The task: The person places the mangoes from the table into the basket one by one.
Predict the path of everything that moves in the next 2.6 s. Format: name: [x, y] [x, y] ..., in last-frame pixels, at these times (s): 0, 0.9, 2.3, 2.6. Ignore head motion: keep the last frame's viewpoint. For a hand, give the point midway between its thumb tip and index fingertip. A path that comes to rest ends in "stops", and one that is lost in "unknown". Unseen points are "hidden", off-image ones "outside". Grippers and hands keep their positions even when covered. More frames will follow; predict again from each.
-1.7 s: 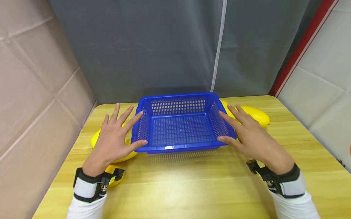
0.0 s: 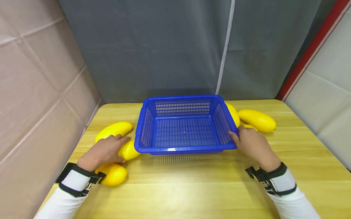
yellow mango: [128, 150] [122, 149] [145, 108] [158, 107]
left hand: [127, 151] [119, 151] [139, 109] [150, 107]

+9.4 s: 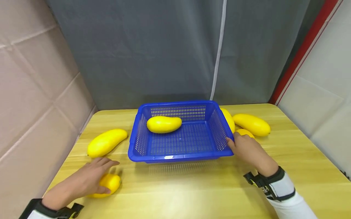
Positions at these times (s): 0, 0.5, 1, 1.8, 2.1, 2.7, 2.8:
small orange-yellow mango: [105, 185] [104, 186] [104, 184] [115, 149] [132, 137] [162, 122] [169, 119]
left hand: [114, 181] [104, 188] [104, 188] [115, 152] [131, 140] [162, 124] [167, 122]

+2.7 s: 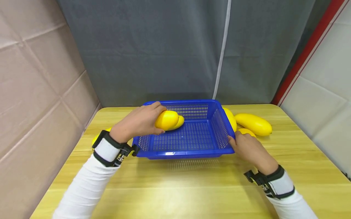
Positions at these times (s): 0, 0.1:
small orange-yellow mango: [165, 120] [172, 118]

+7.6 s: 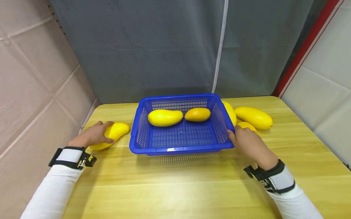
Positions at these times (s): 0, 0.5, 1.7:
large yellow mango: [110, 135] [112, 128] [155, 105]
left hand: [112, 133] [111, 125] [151, 105]

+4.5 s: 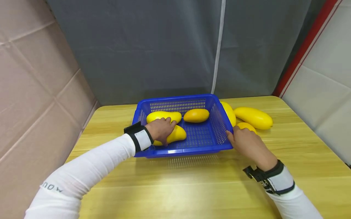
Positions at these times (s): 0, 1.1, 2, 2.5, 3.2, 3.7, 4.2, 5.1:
small orange-yellow mango: [246, 127] [246, 127] [246, 127] [246, 127] [246, 127] [246, 127] [238, 135] [235, 138]
left hand: [170, 136] [166, 133] [131, 120] [135, 123] stops
right hand: [232, 135] [233, 134] [232, 136] [231, 136] [247, 126] [253, 125] [250, 128] [247, 140]

